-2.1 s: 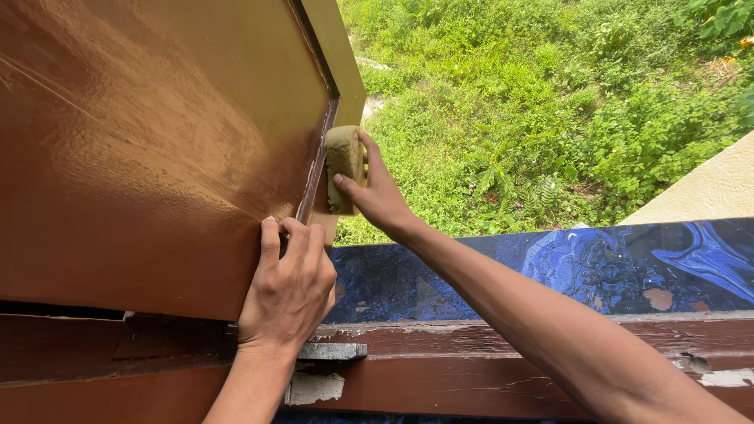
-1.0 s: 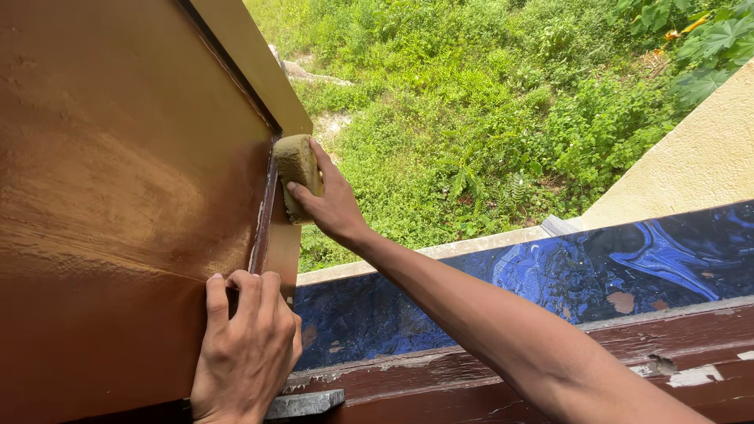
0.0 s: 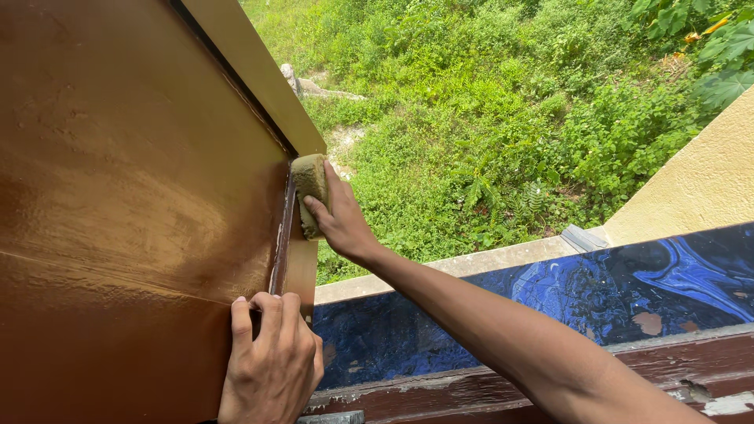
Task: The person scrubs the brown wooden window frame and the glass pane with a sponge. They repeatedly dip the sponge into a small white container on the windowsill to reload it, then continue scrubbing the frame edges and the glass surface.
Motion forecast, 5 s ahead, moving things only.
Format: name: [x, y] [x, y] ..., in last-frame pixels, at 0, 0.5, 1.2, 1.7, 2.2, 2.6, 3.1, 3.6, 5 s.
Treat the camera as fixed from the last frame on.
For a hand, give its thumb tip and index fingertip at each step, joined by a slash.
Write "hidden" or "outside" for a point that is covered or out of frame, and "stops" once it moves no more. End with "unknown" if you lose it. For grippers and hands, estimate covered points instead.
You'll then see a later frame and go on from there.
yellow-green sponge: [311, 196] [309, 230] [307, 215] [300, 187] [298, 178] [291, 161] [293, 157] [297, 161] [304, 165]
left hand: [308, 328]/[275, 313] [310, 301]/[285, 289] [316, 260]/[294, 210] [312, 222]/[284, 187] [313, 217]/[286, 185] stops
right hand: [306, 198]/[328, 157] [303, 238]/[324, 193] [304, 229]/[318, 182] [294, 195]/[311, 162] [294, 189]/[307, 154] [285, 168]/[300, 131] [286, 162]/[300, 128] [290, 169]/[305, 132] [296, 167]/[311, 135]

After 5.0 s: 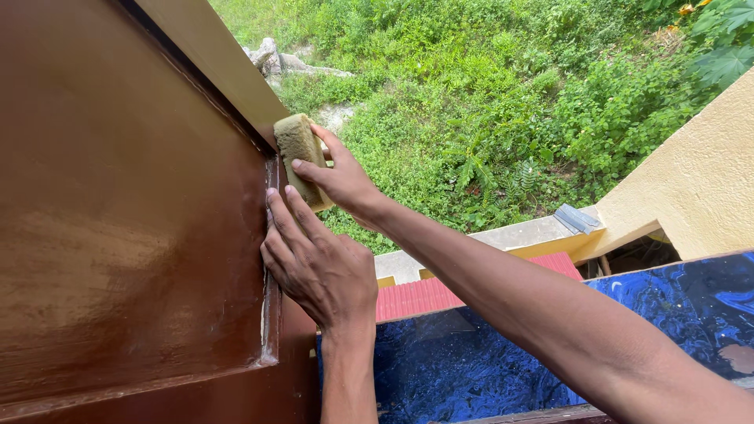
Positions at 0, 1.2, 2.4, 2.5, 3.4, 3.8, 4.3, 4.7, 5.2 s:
yellow-green sponge: [303, 160] [289, 127] [270, 102] [246, 69] [272, 107] [251, 91] [297, 153] [254, 117] [304, 188]
left hand: [327, 228]/[284, 188] [327, 233]/[291, 190] [327, 237]/[292, 195] [327, 237]/[292, 195] [329, 239]/[291, 196] [332, 234]/[292, 195] [328, 229]/[293, 193] [332, 236]/[293, 193] [324, 219]/[302, 200]
right hand: [294, 164]/[309, 123] [277, 128]/[295, 86] [258, 101]/[279, 53] [237, 73]/[258, 16] [261, 106]/[281, 59] [245, 102]/[264, 37] [288, 157]/[306, 116] [250, 135]/[265, 67] [303, 202]/[310, 158]

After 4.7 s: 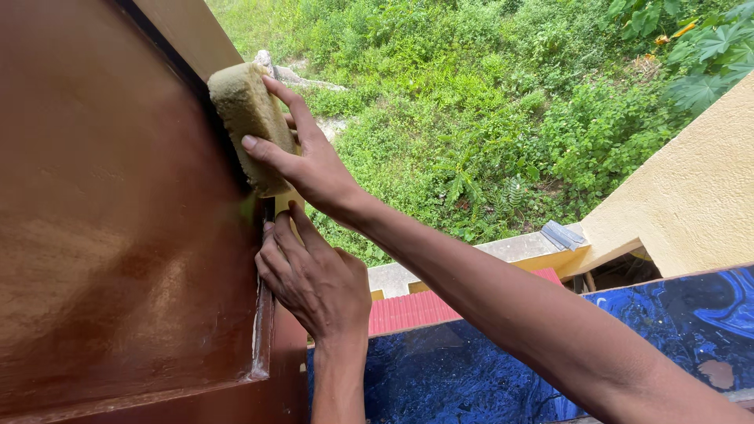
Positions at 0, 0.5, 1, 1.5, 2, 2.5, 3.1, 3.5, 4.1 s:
yellow-green sponge: [253, 128] [298, 198] [294, 205] [286, 207] [292, 235] [307, 285] [290, 307] [300, 307] [265, 361]
left hand: [326, 246]/[290, 204] [319, 229]/[299, 210] [318, 219]/[291, 202] [322, 208]/[278, 194] [305, 209]/[269, 191] [302, 262]/[255, 237] [292, 363]/[273, 311] [235, 402]/[218, 375] [85, 421]/[81, 420]
right hand: [249, 146]/[266, 81] [298, 212]/[305, 169] [304, 229]/[310, 186] [299, 239]/[297, 189] [292, 271]/[298, 226] [300, 317]/[313, 244] [282, 354]/[294, 274] [291, 323]/[314, 261] [257, 396]/[275, 294]

